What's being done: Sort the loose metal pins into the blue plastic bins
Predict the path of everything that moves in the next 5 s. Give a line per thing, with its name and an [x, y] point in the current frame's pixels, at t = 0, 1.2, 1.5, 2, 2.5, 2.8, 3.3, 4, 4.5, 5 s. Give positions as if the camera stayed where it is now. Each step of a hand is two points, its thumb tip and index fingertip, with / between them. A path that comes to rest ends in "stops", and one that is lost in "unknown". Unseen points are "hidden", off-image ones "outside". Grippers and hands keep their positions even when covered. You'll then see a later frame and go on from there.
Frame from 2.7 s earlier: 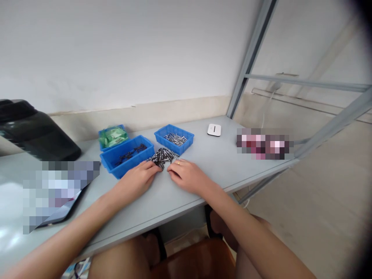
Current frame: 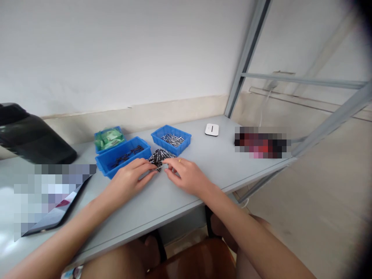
small metal pin with black sleeve: [158, 170] [159, 172] [160, 173] [158, 171] [160, 171] [160, 167] [161, 176] [160, 168] [160, 179] [160, 175]
left hand: [154, 173]/[157, 170] [158, 174]/[157, 175] [158, 175]/[157, 178] [157, 171]/[157, 170] [159, 174]/[157, 173] [156, 170]/[157, 169] [159, 178]/[159, 181] [154, 169]/[155, 168] [159, 180]/[158, 183] [158, 177]/[156, 180]
right hand: [168, 170]/[162, 165] [166, 178]/[159, 173] [166, 178]/[156, 172] [167, 178]/[158, 175] [165, 172]/[162, 171] [167, 168]/[165, 169] [164, 174]/[162, 175] [166, 171]/[165, 172] [164, 180]/[162, 180] [165, 175]/[164, 174]

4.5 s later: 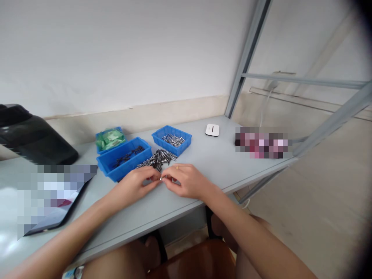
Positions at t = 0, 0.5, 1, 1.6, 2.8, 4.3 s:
small metal pin with black sleeve: [161, 179] [161, 175] [160, 168] [161, 168] [160, 171] [158, 173]
left hand: [160, 180]/[158, 184] [159, 177]/[156, 180] [155, 170]/[153, 170] [155, 171]/[155, 171] [155, 171]/[156, 172] [155, 176]/[160, 172]
right hand: [165, 180]/[163, 180] [165, 175]/[164, 175] [168, 170]/[166, 170] [169, 169]/[166, 169] [167, 174]/[163, 172] [168, 174]/[166, 175]

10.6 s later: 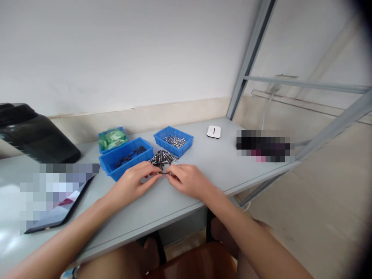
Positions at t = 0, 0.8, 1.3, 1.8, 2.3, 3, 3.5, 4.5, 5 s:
small metal pin with black sleeve: [164, 174] [164, 177] [164, 174] [163, 172] [162, 173] [163, 173] [158, 179] [162, 177] [161, 173]
left hand: [159, 176]/[161, 175] [161, 180]/[161, 182] [159, 176]/[162, 175] [159, 176]/[161, 174] [159, 175]/[161, 174] [157, 178]/[158, 178] [156, 183]/[159, 182] [161, 177]/[163, 178] [159, 173]/[159, 175]
right hand: [169, 176]/[168, 176] [168, 178]/[166, 178] [169, 174]/[168, 174] [168, 173]/[167, 174] [168, 175]/[167, 175] [167, 176]/[164, 174] [167, 182]/[158, 179] [167, 179]/[165, 179] [168, 178]/[162, 175]

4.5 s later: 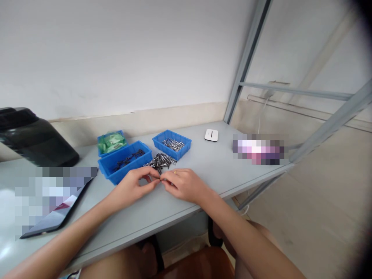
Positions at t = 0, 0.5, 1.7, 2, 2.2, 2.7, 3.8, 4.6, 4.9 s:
left hand: [159, 180]/[161, 181] [158, 176]/[158, 177] [158, 176]/[159, 176] [158, 175]/[159, 174] [157, 175]/[159, 174] [160, 180]/[161, 181] stops

